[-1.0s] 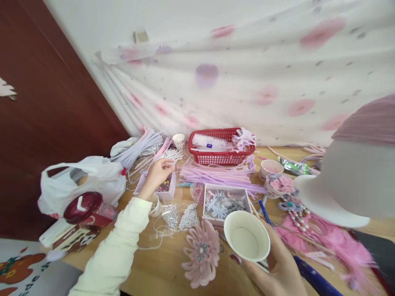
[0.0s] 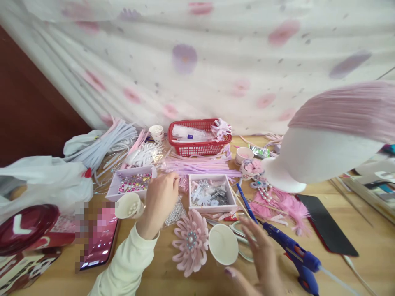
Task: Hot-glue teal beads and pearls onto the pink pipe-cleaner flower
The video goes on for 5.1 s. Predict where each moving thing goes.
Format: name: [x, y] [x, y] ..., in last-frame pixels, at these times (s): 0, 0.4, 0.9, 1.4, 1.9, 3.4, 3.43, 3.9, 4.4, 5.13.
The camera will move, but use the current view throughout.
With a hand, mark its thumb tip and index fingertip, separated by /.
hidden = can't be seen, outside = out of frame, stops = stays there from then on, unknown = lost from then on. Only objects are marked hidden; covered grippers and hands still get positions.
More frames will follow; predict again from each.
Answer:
clear bag of pink beads: [182, 183] [210, 190] [247, 209] [241, 207] [226, 212] [202, 214] [203, 214] [201, 220] [204, 227] [210, 224]
left hand: [174, 179]/[177, 180] [189, 192]/[199, 189] [229, 218]/[241, 227] [227, 204]/[236, 197] [199, 190]/[206, 192] [187, 206]/[193, 196] [189, 209]/[195, 200] [200, 221]/[209, 215] [201, 222]/[208, 239] [207, 216]/[217, 223]
right hand: [230, 256]/[246, 222] [248, 197]/[239, 183] [251, 192]/[243, 203] [258, 198]/[246, 195] [242, 203]/[227, 205] [218, 220]/[220, 217] [218, 218]/[221, 218] [217, 214]/[211, 217] [212, 226]/[214, 225] [209, 230]/[200, 212]

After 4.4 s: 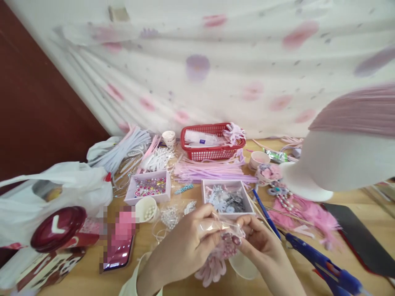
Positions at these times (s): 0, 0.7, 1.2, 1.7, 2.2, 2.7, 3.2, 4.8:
clear bag of pink beads: [225, 237] [231, 232] [235, 231] [237, 228] [231, 216] [225, 231] [225, 241] [218, 237]
left hand: [221, 231]/[229, 249] [228, 224]/[238, 232] [227, 222]/[238, 233] [231, 217]/[252, 223] [220, 214]/[237, 201] [216, 229]/[236, 209] [217, 240]/[239, 224] unknown
right hand: [233, 236]/[234, 235] [231, 240]/[219, 220] [244, 229]/[226, 212] unknown

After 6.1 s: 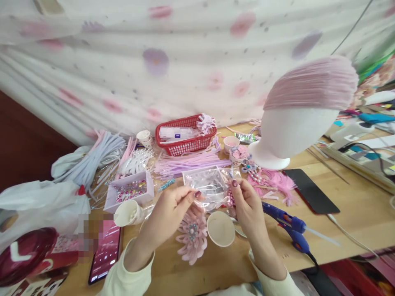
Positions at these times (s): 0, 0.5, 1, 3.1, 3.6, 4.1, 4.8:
clear bag of pink beads: [217, 190] [166, 168] [162, 174] [161, 166] stops
paper cup of red beads: [144, 138] [144, 138] [144, 138] [142, 138] [147, 137] [148, 134] [195, 175]
paper cup of green beads: [145, 145] [145, 145] [145, 145] hidden hidden [151, 149] [227, 206]
bunch of white pearl strings: hidden hidden hidden [134, 135] [146, 133] [139, 127] [191, 173]
left hand: [200, 191]/[200, 204] [162, 172]/[157, 177] [154, 177]/[150, 181] [138, 145]/[130, 133] [150, 136]/[146, 133] [151, 145]/[145, 118] [216, 194]/[209, 156]
right hand: [232, 179]/[230, 190] [242, 179]/[238, 187] [238, 183]/[236, 187] unknown

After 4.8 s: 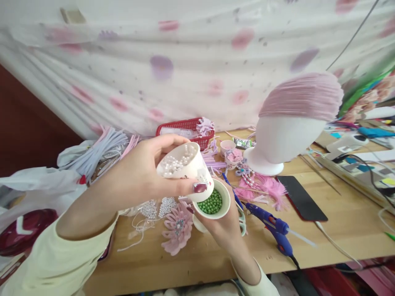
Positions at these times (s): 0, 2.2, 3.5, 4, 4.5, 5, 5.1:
paper cup of red beads: [186, 171] [74, 276] [114, 235] [114, 234] [116, 236] [113, 234] [111, 234]
paper cup of green beads: [212, 200] [145, 252] [147, 248] stops
bunch of white pearl strings: [177, 164] [84, 272] [99, 228] [123, 207] [119, 216] [114, 228] [115, 232]
left hand: [197, 182]/[196, 151] [107, 265]/[77, 248] [133, 239]/[106, 213] [129, 242]/[105, 215] [130, 242]/[109, 216] [131, 234]/[109, 215] [129, 234]/[108, 216]
right hand: [191, 206]/[208, 179] [146, 269]/[135, 234] [110, 219]/[108, 211] [131, 195]/[117, 191] unknown

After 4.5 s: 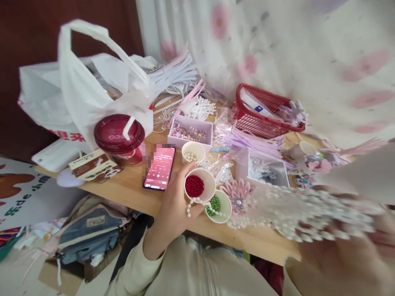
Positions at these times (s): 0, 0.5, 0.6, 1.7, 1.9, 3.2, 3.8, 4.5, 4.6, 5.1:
paper cup of red beads: [199, 187] [198, 184] [196, 183] [224, 183] [236, 187] [244, 175] [256, 194] [246, 182] [243, 181] [242, 179]
bunch of white pearl strings: [296, 193] [322, 214] [305, 215] [220, 220] stops
pink pipe-cleaner flower: [239, 201] [239, 201] [239, 201] [239, 201] [239, 201] [253, 203] [249, 208] stops
left hand: [203, 196]/[194, 164] [206, 190]/[192, 162] [203, 189]/[190, 162] [228, 192]/[227, 160] [231, 192]/[246, 170] [245, 186]/[253, 148] [246, 199]/[276, 169] [238, 189]/[255, 160] [238, 187]/[251, 158] [237, 186]/[249, 156]

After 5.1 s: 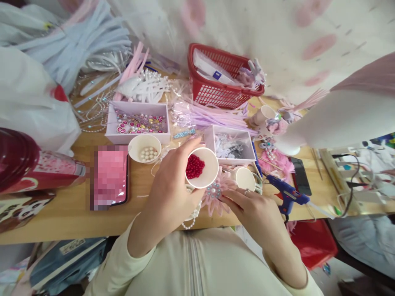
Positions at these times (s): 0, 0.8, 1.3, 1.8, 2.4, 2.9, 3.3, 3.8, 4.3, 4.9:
empty white paper cup: [244, 178] [244, 178] [244, 178] [244, 178] [245, 174] [249, 175] [252, 175] hidden hidden [249, 177]
pink pipe-cleaner flower: [215, 192] [219, 193] [215, 191] [215, 190] [217, 187] [219, 185] [215, 184] [222, 185] stops
left hand: [199, 175]/[203, 141] [202, 173]/[200, 139] [198, 174]/[197, 138] [197, 174]/[194, 138] [196, 175]/[194, 138] [196, 175]/[197, 140] [196, 177]/[197, 140] [205, 180]/[207, 144] [209, 180]/[209, 143] [206, 180]/[191, 133]
right hand: [226, 193]/[225, 197] [229, 194]/[229, 195] [227, 188]/[227, 187] [230, 185]/[229, 187] [231, 182]/[229, 184] [230, 185]/[229, 187] [227, 187]/[225, 188] [246, 170]/[241, 167] [238, 170]/[224, 161] [244, 188]/[248, 209]

